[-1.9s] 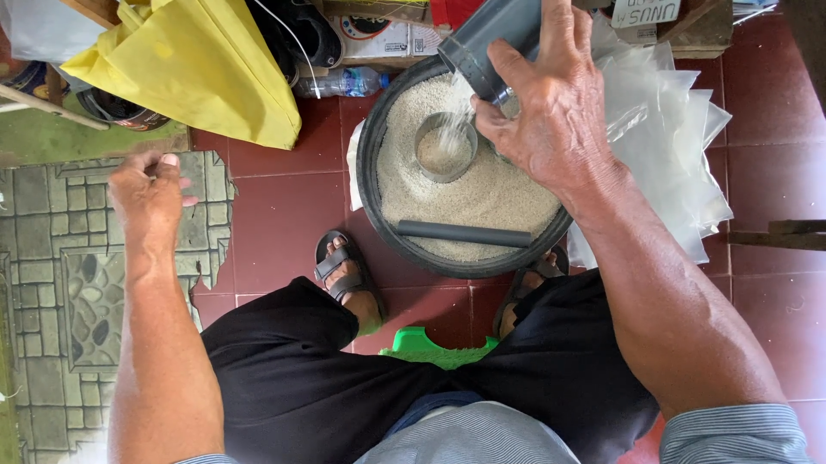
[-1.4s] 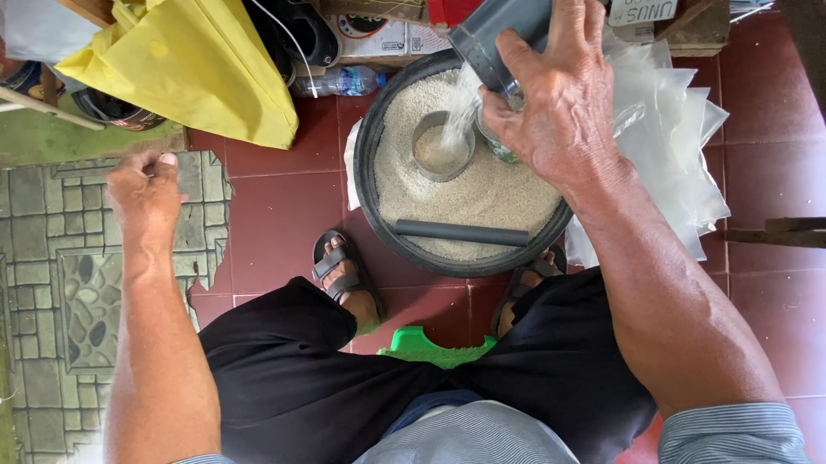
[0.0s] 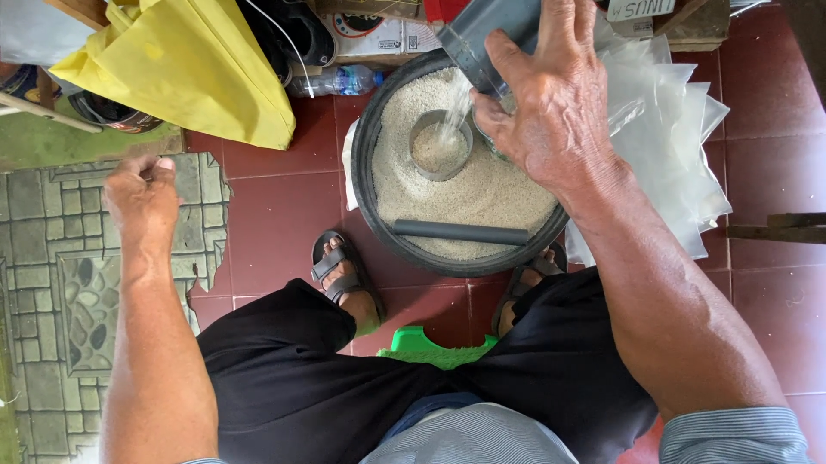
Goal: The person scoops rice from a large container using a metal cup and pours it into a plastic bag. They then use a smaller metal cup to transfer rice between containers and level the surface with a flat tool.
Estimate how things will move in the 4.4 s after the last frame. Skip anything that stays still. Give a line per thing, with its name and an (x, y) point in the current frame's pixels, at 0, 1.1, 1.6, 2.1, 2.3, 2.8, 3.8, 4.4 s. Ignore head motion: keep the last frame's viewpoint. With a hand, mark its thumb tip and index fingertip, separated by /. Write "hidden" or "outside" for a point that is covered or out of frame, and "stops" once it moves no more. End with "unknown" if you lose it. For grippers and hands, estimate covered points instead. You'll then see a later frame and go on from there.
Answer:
dark gray measuring cup: (496, 36) (498, 37) (502, 35) (503, 30) (492, 37) (394, 207) (361, 178) (342, 167)
gray leveling pipe: (461, 232) (461, 232) (461, 232) (461, 232) (461, 232) (461, 232) (503, 210) (399, 206)
left hand: (169, 163)/(164, 161) (164, 165)/(161, 160) (164, 160)/(156, 151) (160, 159)/(156, 152) (167, 147)/(162, 138) (382, 193)/(380, 183) (346, 185)/(355, 195) (322, 184)/(321, 198)
right hand: (479, 95)/(499, 43) (486, 93)/(503, 35) (498, 96)/(509, 41) (503, 64)/(505, 52) (477, 70)/(513, 21) (402, 210)/(411, 197) (497, 227)/(491, 224) (400, 222)/(402, 202)

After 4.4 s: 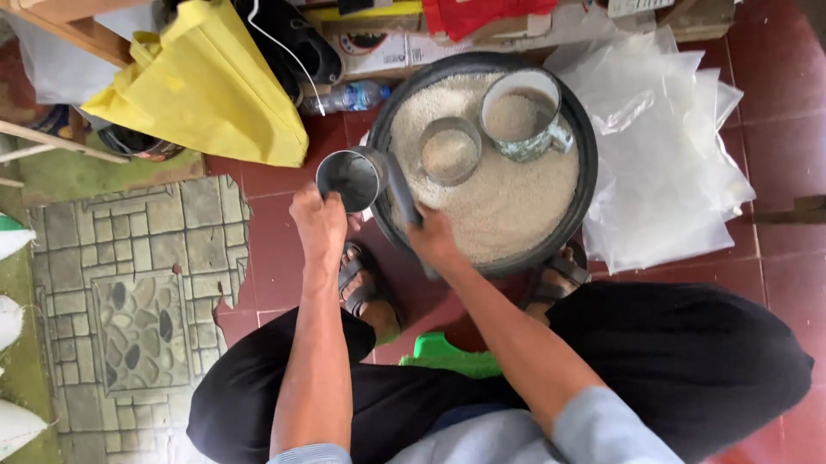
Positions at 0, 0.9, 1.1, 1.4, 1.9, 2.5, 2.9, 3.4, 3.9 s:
dark gray measuring cup: (352, 179) (426, 231) (428, 226) (426, 225) (426, 225) (426, 225) (426, 225) (432, 222) (476, 196)
gray leveling pipe: (410, 214) (397, 176) stops
green and white enamel mug: (523, 115) (534, 109) (540, 110) (594, 101) (547, 149) (551, 162) (624, 149) (801, 121) hidden
left hand: (335, 197)/(334, 210) (430, 257)/(412, 243) (417, 219)/(406, 230) (459, 239)/(461, 240) (490, 237)/(462, 206) (528, 223)/(516, 177) (438, 247)/(432, 260) (426, 242)/(422, 243) (468, 213)/(457, 209)
right hand: (413, 230)/(413, 211) (532, 126)/(543, 137) (537, 127)/(545, 138) (547, 124)/(560, 134) (518, 197)/(524, 212) (541, 183)/(557, 188) (568, 157)/(590, 163) (581, 146)/(631, 162) (594, 149)/(643, 158)

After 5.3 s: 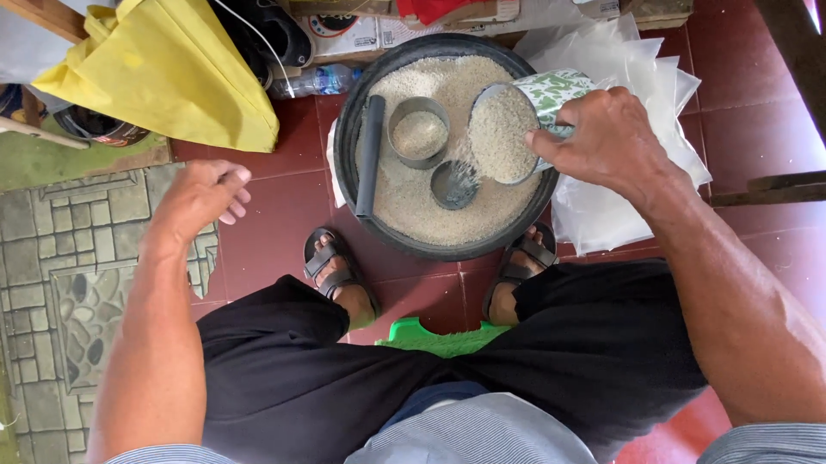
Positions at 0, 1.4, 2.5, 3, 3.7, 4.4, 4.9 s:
green and white enamel mug: (529, 122) (533, 118) (539, 111) (536, 109) (541, 104) (544, 98) (537, 99)
left hand: (243, 178)/(244, 177) (170, 192)/(172, 189) (171, 190)/(171, 182) (168, 188)/(168, 182) stops
right hand: (541, 136)/(578, 156) (527, 139)/(563, 135) (531, 142)/(566, 135) (527, 145)/(569, 146) (529, 144)/(571, 148) (530, 143)/(578, 149) (525, 148)/(571, 155)

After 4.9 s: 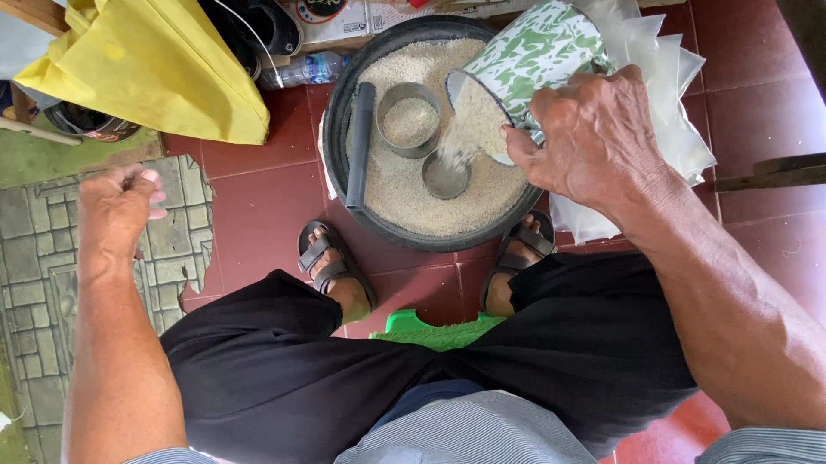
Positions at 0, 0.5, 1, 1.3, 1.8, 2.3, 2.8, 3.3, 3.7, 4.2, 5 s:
green and white enamel mug: (528, 77) (530, 74) (542, 68) (540, 69) (527, 75) (536, 68) (540, 64) (527, 67) (519, 71) (536, 60) (512, 75)
left hand: (153, 174)/(152, 169) (156, 174)/(150, 165) (153, 173)/(149, 164) (154, 173)/(145, 163) (154, 172)/(145, 163) (154, 172)/(146, 161) (153, 172)/(146, 161) (155, 170)/(144, 160) stops
right hand: (516, 131)/(564, 137) (520, 125)/(567, 128) (522, 124)/(570, 117) (520, 127)/(568, 120) (511, 136)/(555, 128) (513, 132)/(558, 129) (513, 133)/(557, 123) (504, 137)/(551, 133) (497, 140)/(549, 144) (511, 128)/(560, 135) (490, 160)/(546, 156)

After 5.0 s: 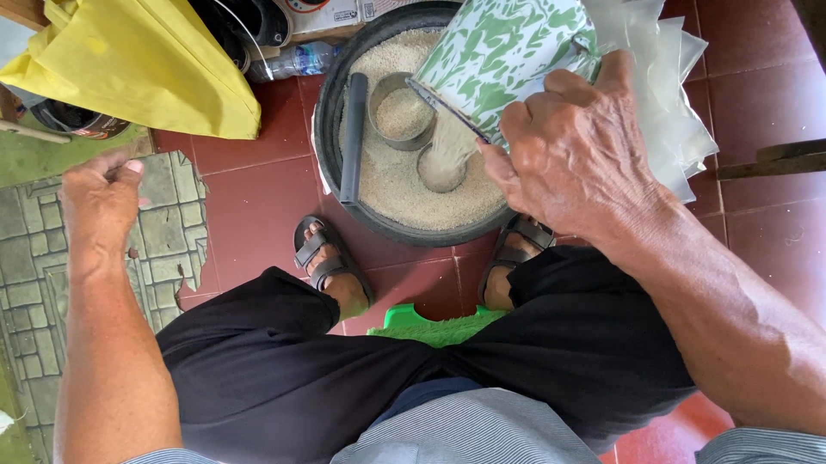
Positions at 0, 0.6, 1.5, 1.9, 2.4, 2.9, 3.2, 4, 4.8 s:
green and white enamel mug: (505, 61) (526, 50) (501, 68) (513, 57) (517, 58) (492, 68) (518, 53) (500, 43) (476, 59)
left hand: (140, 165)/(129, 151) (141, 163)/(129, 149) (141, 162)/(130, 149) (142, 163)/(130, 149) (139, 161)/(127, 149) (137, 164)/(127, 150) (139, 165)/(128, 150) (145, 160)/(135, 148) (353, 172)/(328, 157)
right hand: (484, 150)/(541, 145) (497, 131)/(553, 124) (490, 136)/(538, 165) (501, 122)/(547, 159) (511, 125)/(550, 166) (496, 131)/(529, 177) (505, 117)/(550, 159) (525, 36)/(560, 33) (519, 41)/(546, 55)

